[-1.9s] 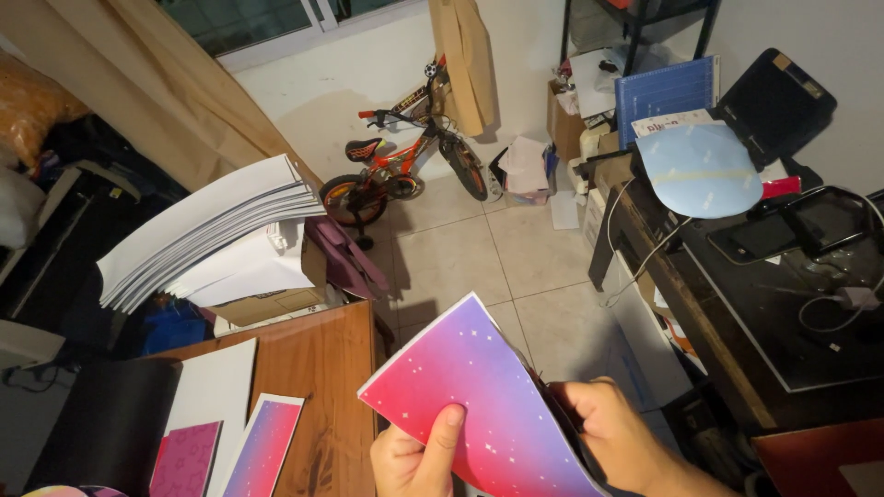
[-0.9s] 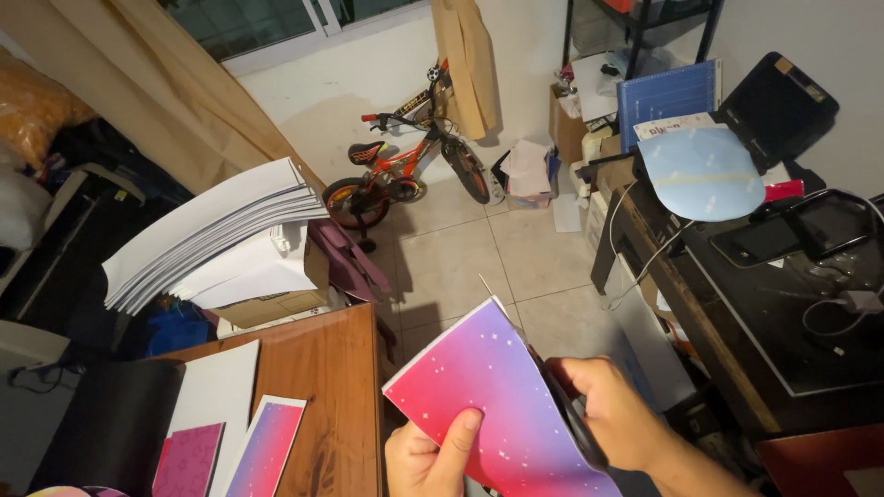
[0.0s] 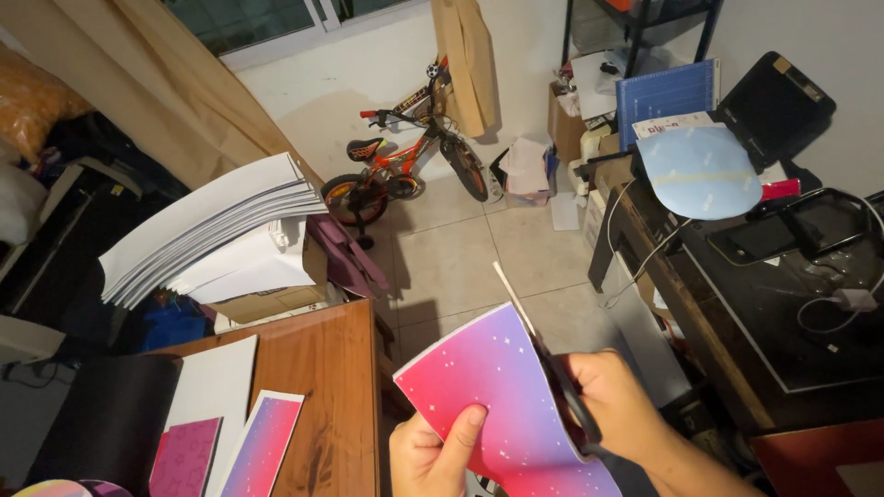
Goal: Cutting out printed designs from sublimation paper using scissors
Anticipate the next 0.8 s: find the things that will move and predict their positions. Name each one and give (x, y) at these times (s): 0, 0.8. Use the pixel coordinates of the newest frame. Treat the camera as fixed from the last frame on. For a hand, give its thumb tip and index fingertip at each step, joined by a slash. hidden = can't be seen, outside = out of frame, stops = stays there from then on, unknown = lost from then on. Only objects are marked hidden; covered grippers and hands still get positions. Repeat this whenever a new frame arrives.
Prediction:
pink and purple starry printed sheet: (503, 411) (429, 441)
black and red handled scissors: (564, 388) (542, 356)
left hand: (479, 409)/(480, 429) (416, 447)/(413, 437)
right hand: (550, 396)/(561, 408) (531, 395)/(537, 403)

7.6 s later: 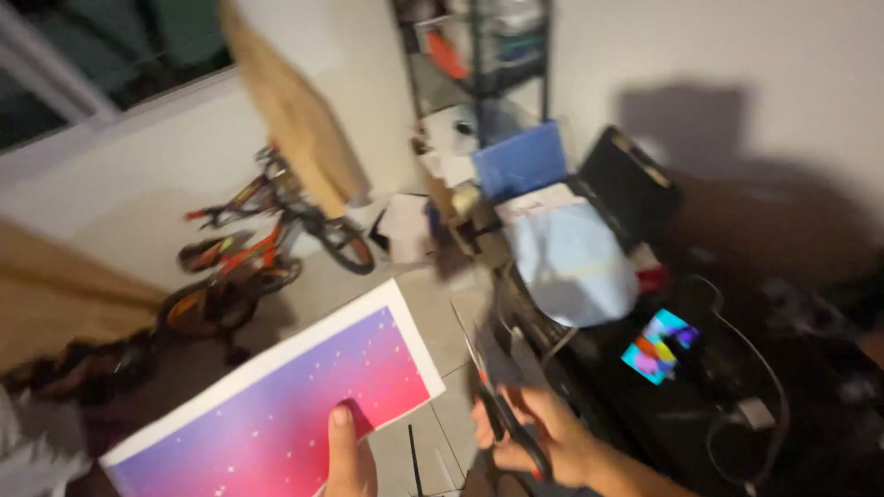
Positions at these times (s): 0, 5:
pink and purple starry printed sheet: (276, 411) (293, 428)
black and red handled scissors: (495, 399) (487, 350)
left hand: (344, 408)/(347, 373) (369, 467)/(329, 435)
right hand: (489, 459)/(478, 420) (473, 388)/(465, 392)

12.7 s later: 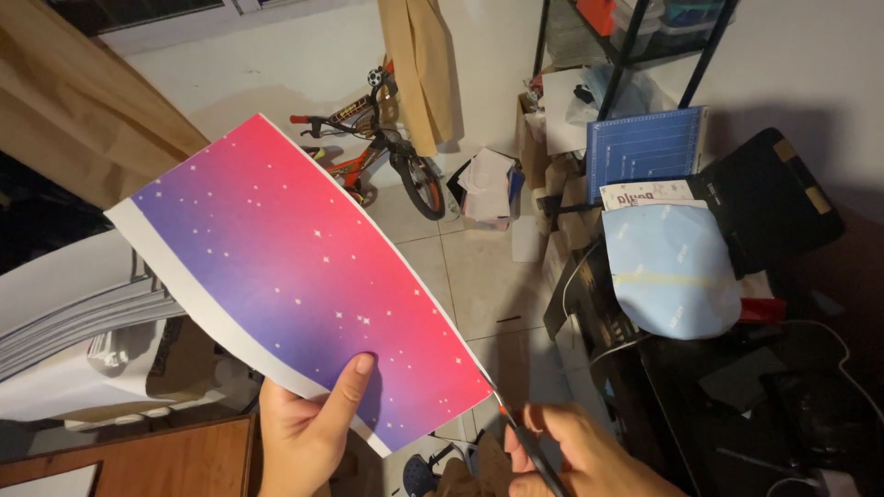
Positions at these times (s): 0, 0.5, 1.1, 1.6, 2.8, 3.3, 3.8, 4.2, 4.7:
pink and purple starry printed sheet: (304, 280) (301, 281) (332, 302) (363, 306) (366, 301) (382, 309) (397, 318) (384, 315) (391, 330)
black and red handled scissors: (517, 431) (518, 425) (529, 431) (539, 441) (544, 434) (544, 432) (545, 416) stops
left hand: (365, 360)/(351, 372) (363, 363)/(352, 352) (391, 382)/(380, 371) (413, 387)/(405, 376) (414, 381)/(396, 354) (428, 388)/(415, 359) (442, 401)/(409, 357) (388, 356)/(368, 326) (408, 368)/(402, 359)
right hand: (506, 488)/(510, 459) (510, 474)/(535, 468) (507, 453)/(497, 434) (507, 462)/(524, 449) (508, 436)/(513, 430) (520, 431)/(537, 442) (541, 430)/(516, 413) (518, 440)/(509, 417) (521, 441)/(501, 411)

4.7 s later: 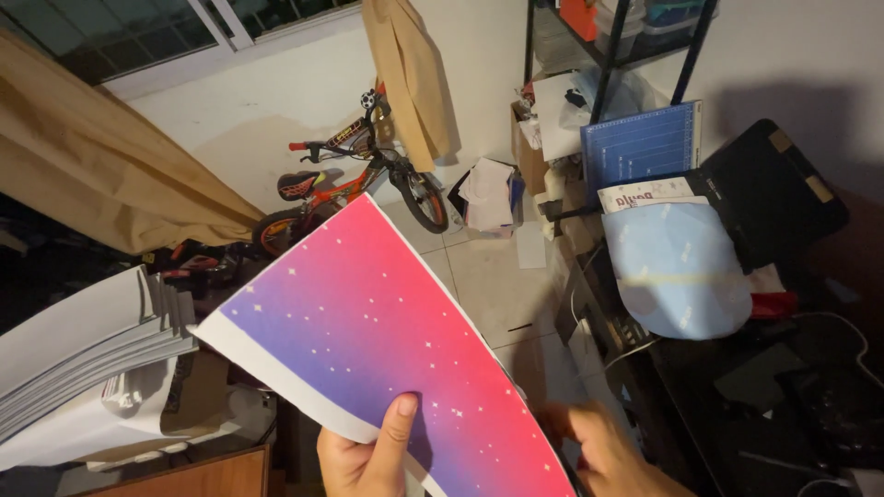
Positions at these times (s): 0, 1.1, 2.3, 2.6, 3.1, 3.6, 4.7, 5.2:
pink and purple starry printed sheet: (389, 359) (412, 370) (432, 374) (445, 377) (440, 372) (452, 380) (468, 387) (474, 389)
black and red handled scissors: (548, 439) (550, 436) (554, 431) (552, 424) (549, 422) (551, 415) (561, 415) (565, 414)
left hand: (408, 396)/(402, 387) (425, 406)/(412, 391) (442, 409)/(432, 400) (455, 421)/(432, 394) (411, 371)/(396, 413) (429, 383)/(413, 428) (448, 396)/(425, 443) (457, 399)/(417, 452)
right hand: (526, 465)/(506, 433) (519, 468)/(503, 424) (526, 450)/(519, 433) (531, 443)/(512, 412) (520, 435)/(508, 403) (531, 424)/(517, 401) (522, 434)/(509, 391) (541, 417)/(519, 392)

